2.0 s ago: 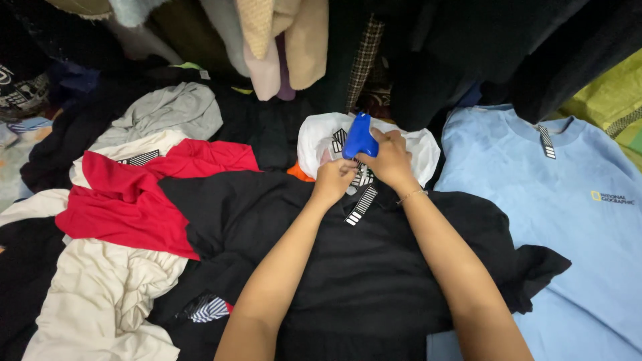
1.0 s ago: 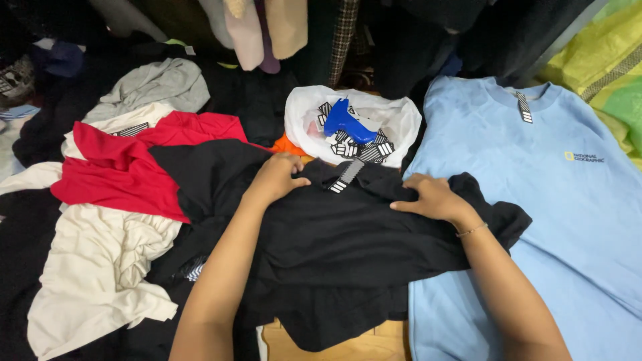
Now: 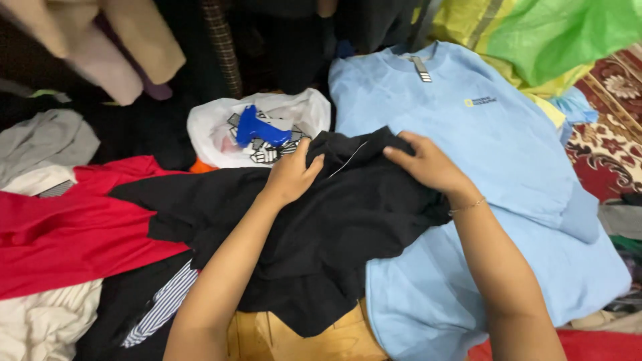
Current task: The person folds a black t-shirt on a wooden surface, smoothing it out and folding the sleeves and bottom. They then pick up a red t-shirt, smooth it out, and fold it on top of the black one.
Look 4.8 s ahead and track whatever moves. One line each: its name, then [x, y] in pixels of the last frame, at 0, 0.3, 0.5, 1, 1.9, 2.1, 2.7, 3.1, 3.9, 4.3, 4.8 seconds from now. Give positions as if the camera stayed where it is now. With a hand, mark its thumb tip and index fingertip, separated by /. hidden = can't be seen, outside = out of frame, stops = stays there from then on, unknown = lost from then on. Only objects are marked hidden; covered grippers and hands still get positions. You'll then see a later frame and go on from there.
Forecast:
black t-shirt: [326, 221] [356, 211] [366, 206] [389, 195] [392, 183] [387, 174] [397, 160] [400, 145] [410, 148] [399, 154] [406, 148]
left hand: [323, 159]/[313, 150] [374, 142]/[364, 141] [400, 146]/[388, 146] [437, 130]/[425, 131] [398, 114]/[400, 115] [389, 104]/[388, 102] [380, 85]/[386, 83] [376, 74]/[371, 60] [380, 89]/[381, 66] [388, 112]/[391, 98] [392, 109]/[393, 97]
right hand: [385, 151]/[390, 153] [457, 127]/[463, 133] [483, 134]/[489, 141] [531, 115]/[545, 117] [515, 115]/[506, 117] [495, 119]/[497, 114] [502, 79]/[498, 78] [454, 51]/[481, 39] [454, 64]/[464, 47] [491, 126]/[491, 129] [523, 109]/[524, 113]

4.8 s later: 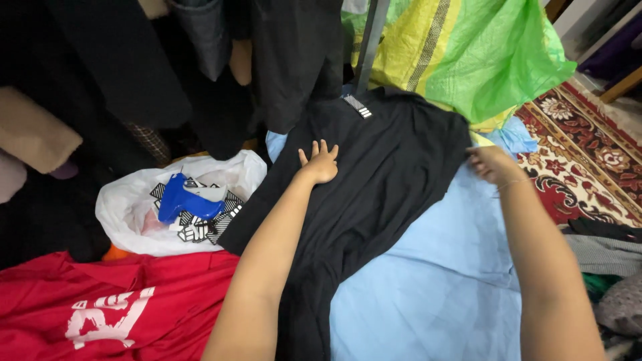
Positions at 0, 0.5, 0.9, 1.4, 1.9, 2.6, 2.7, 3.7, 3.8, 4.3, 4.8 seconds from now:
black t-shirt: [356, 196] [361, 186] [357, 186] [341, 197] [346, 200] [345, 226] [348, 221] [352, 208] [356, 209] [343, 226] [385, 223]
red t-shirt: [105, 311] [105, 311] [105, 311] [105, 311] [105, 311] [105, 311] [105, 311] [48, 329] [47, 327] [70, 325] [70, 325]
left hand: [333, 160]/[334, 146] [333, 159]/[335, 144] [332, 163]/[332, 154] [353, 264]/[338, 258] [346, 263]/[343, 250] [252, 252]/[238, 253] [243, 288]/[235, 263] outside/[19, 360] outside [257, 308]/[227, 300] [304, 242]/[314, 235]
right hand: [468, 150]/[469, 155] [460, 143]/[477, 137] [434, 185]/[441, 188] [404, 204]/[411, 211] [424, 197]/[425, 209] [388, 222]/[386, 222] [381, 223]/[382, 220] [406, 215]/[408, 205] [406, 215]/[408, 208] [420, 232]/[430, 247] [575, 222]/[569, 216]

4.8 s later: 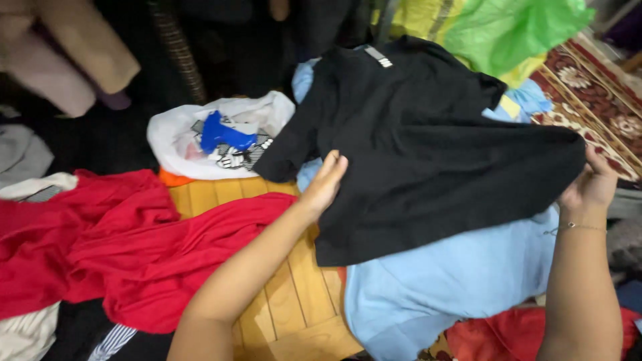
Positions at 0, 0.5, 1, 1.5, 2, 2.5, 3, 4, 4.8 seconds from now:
black t-shirt: [411, 150] [421, 147] [429, 157] [432, 172] [434, 178] [424, 163] [412, 159] [421, 164] [427, 158]
left hand: [343, 159]/[349, 157] [371, 222]/[398, 226] [409, 237]/[435, 231] [405, 287]/[410, 295] [368, 173]/[374, 140] [352, 136]/[356, 121] [323, 141]/[322, 112] [325, 149]/[334, 132] [310, 145]/[309, 121]
right hand: [585, 148]/[580, 143] [572, 188]/[579, 175] [593, 205]/[603, 190] [633, 240]/[607, 217] [543, 153]/[540, 149] [473, 101]/[490, 113] [509, 77]/[509, 73] [361, 219]/[391, 212] [468, 245]/[457, 231]

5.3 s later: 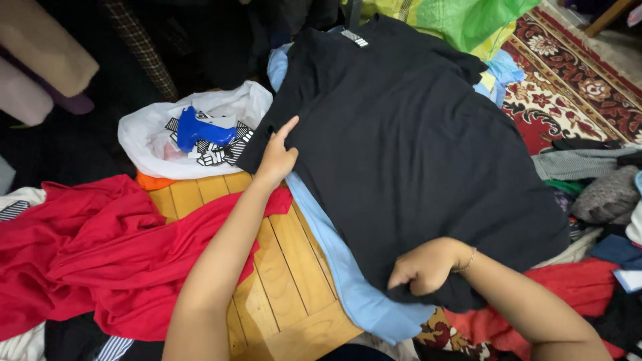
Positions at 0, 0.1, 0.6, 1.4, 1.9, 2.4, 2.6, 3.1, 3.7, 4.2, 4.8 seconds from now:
black t-shirt: [406, 160] [410, 161] [416, 164] [405, 152] [391, 150] [385, 156] [380, 153] stops
left hand: [290, 152]/[297, 116] [292, 155]/[294, 117] [257, 119]/[265, 108] [234, 82]/[231, 83] [291, 159]/[310, 152] [289, 163]/[307, 155] [281, 162]/[304, 154] [278, 164]/[301, 152] [281, 156]/[290, 154] [293, 157]/[289, 141] [290, 170]/[287, 148]
right hand: [415, 289]/[413, 290] [416, 294]/[411, 292] [363, 138]/[355, 132] [313, 140]/[307, 119] [448, 71]/[443, 71] [472, 89]/[477, 101] [517, 78]/[513, 81] [493, 83]/[499, 74] [487, 103]/[483, 87] [506, 78]/[516, 58] [479, 82]/[482, 77]

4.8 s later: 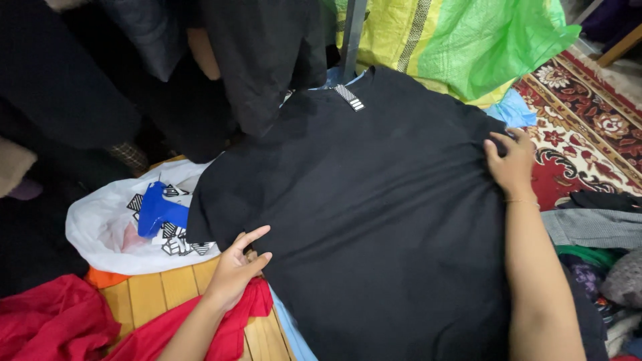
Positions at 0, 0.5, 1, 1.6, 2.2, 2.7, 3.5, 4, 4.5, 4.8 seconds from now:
black t-shirt: [381, 221] [382, 218] [391, 233] [391, 233] [391, 233] [391, 233] [391, 233] [391, 233] [378, 235] [381, 233]
left hand: [270, 256]/[267, 227] [270, 255]/[268, 225] [270, 255]/[268, 226] [272, 251]/[267, 227] [275, 250]/[271, 224] [246, 240]/[263, 213] [250, 237]/[257, 219] outside/[344, 351] outside outside
right hand: [489, 141]/[492, 134] [441, 159]/[458, 123] [443, 160]/[418, 128] [349, 203]/[368, 144] [319, 206]/[310, 173] [246, 254]/[270, 184] [247, 249]/[271, 185] [442, 188]/[454, 172] [559, 247]/[557, 242] [575, 272]/[551, 287]

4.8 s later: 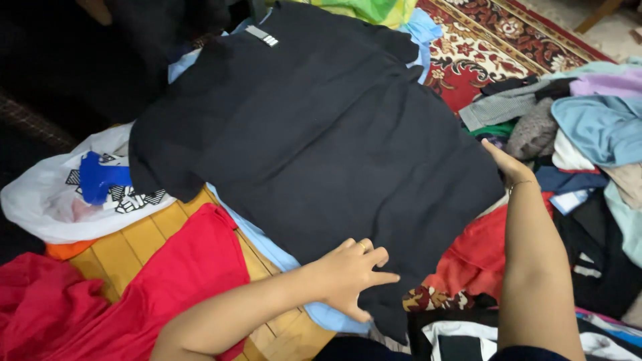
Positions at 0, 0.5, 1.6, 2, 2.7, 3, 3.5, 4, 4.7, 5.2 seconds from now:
black t-shirt: [326, 155] [321, 137] [316, 157] [309, 151] [326, 159] [326, 159] [326, 159] [325, 146] [313, 149] [316, 157]
left hand: [369, 317]/[397, 277] [364, 242]/[362, 254] [374, 314]/[348, 309] [388, 315]/[400, 316] [359, 231]/[359, 194] [347, 198]/[340, 161] [293, 109]/[282, 87] [223, 60]/[212, 51] [209, 57]/[203, 50] [237, 81]/[237, 83]
right hand: [483, 139]/[471, 161] [500, 149]/[498, 157] [542, 155]/[555, 148] [502, 159]/[509, 152] [354, 113]/[362, 91] [315, 89]/[323, 70] [293, 65]/[300, 46] [298, 28]/[303, 14] [307, 28]/[302, 19] [303, 31]/outside

